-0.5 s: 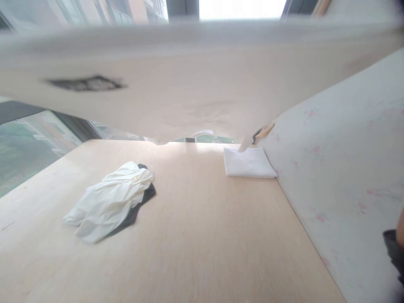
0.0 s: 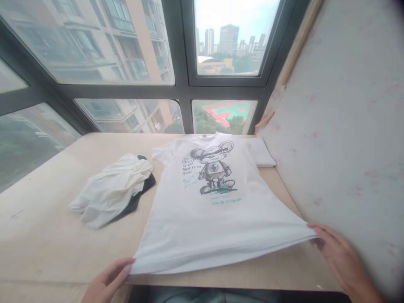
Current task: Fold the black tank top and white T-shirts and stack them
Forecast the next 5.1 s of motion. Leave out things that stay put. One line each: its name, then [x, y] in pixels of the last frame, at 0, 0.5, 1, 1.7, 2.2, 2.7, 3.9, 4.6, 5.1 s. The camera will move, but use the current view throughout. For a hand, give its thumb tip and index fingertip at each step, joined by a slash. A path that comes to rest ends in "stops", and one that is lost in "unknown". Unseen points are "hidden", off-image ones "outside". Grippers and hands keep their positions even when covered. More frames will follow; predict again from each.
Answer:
white T-shirt with cartoon mouse print: [211, 194] [211, 198] [210, 198] [212, 199] [212, 199] [211, 198] [214, 201] [216, 202] [215, 203]
left hand: [132, 265]/[135, 263] [134, 269]/[133, 267] [185, 248]/[187, 243] [200, 274]/[202, 266] [191, 273]/[200, 272] [178, 244]/[182, 242] [161, 161]/[159, 163] [159, 155]/[153, 153] [151, 148]/[150, 147]
right hand: [313, 228]/[307, 227] [302, 245]/[301, 241] [243, 228]/[236, 225] [253, 251]/[245, 253] [257, 259]/[250, 263] [232, 228]/[230, 234] [189, 172]/[185, 168] stops

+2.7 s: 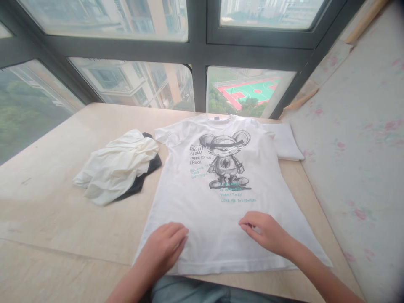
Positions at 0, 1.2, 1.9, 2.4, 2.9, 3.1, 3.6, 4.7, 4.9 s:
white T-shirt with cartoon mouse print: [222, 189] [220, 187] [222, 187] [220, 187] [218, 185] [218, 184] [220, 185] [217, 180] [215, 178]
left hand: [183, 236]/[187, 234] [167, 140]/[165, 142] [164, 133]/[159, 130] [156, 125]/[156, 123] [161, 140]/[161, 138] [162, 148]/[162, 150] [160, 127]/[157, 129] [160, 130]/[155, 133] [159, 132]/[153, 133]
right hand: [244, 227]/[242, 232] [198, 156]/[193, 151] [198, 155]/[193, 151] [198, 155]/[193, 151] [198, 155]/[194, 151] [198, 156]/[194, 151] [198, 154]/[194, 151] [188, 121]/[188, 120] [187, 126]/[185, 122]

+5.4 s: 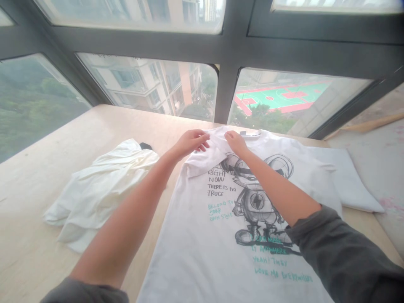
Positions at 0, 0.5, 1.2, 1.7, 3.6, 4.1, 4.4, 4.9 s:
white T-shirt with cartoon mouse print: [249, 227] [248, 229] [248, 229] [245, 227] [234, 226] [236, 229] [229, 226] [236, 228]
left hand: [210, 138]/[211, 142] [184, 171]/[187, 162] [183, 168]/[189, 167] [205, 188]/[203, 169] unknown
right hand: [227, 134]/[225, 136] [208, 142]/[208, 139] [226, 150]/[222, 145] [196, 149]/[196, 139] [315, 148]/[316, 153] [331, 143]/[334, 137] [320, 154]/[327, 160] [329, 141]/[326, 142]

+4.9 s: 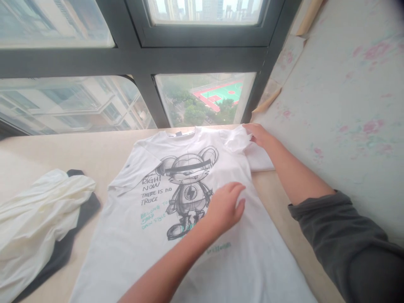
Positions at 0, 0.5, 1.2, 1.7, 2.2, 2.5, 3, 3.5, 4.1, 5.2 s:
left hand: [244, 203]/[248, 190] [241, 144]/[237, 141] [231, 145]/[231, 138] [247, 147]/[248, 147] [260, 156]/[259, 159] [257, 156]/[258, 158] [238, 149]/[241, 146] [241, 155]/[244, 148] [253, 161]/[255, 160] [256, 164]/[257, 163]
right hand: [242, 128]/[242, 129] [241, 129]/[240, 127] [240, 131]/[239, 126] [232, 126]/[231, 126] [253, 136]/[252, 135] [252, 129]/[252, 131] [256, 141]/[255, 142] [252, 143]/[252, 139] [259, 145]/[257, 142] [254, 125]/[253, 119]

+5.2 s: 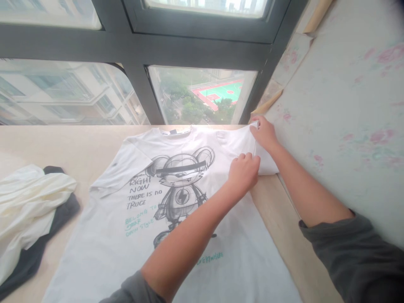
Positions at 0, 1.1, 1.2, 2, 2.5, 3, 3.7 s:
left hand: [252, 168]/[254, 167] [209, 141]/[208, 141] [208, 141]/[208, 140] [224, 132]/[222, 126] [218, 129]/[218, 125] [211, 143]/[208, 139] [220, 155]/[221, 151]
right hand: [252, 127]/[251, 120] [244, 158]/[240, 154] [245, 158]/[240, 155] [243, 163]/[234, 163] [247, 165]/[238, 162] [244, 168]/[234, 164] [224, 135]/[223, 134]

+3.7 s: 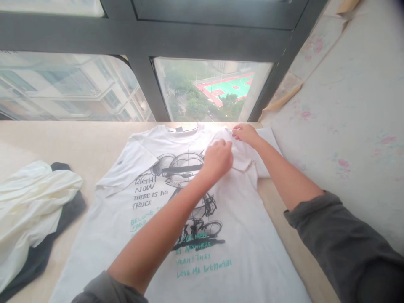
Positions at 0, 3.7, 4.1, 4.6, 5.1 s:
white T-shirt with cartoon mouse print: [182, 232] [153, 267] [142, 285] [148, 273] [150, 265]
left hand: [230, 155]/[231, 151] outside outside/[179, 287] [184, 173]/[183, 167] [180, 168]/[182, 159]
right hand: [233, 133]/[232, 132] [205, 240]/[194, 222] outside outside outside

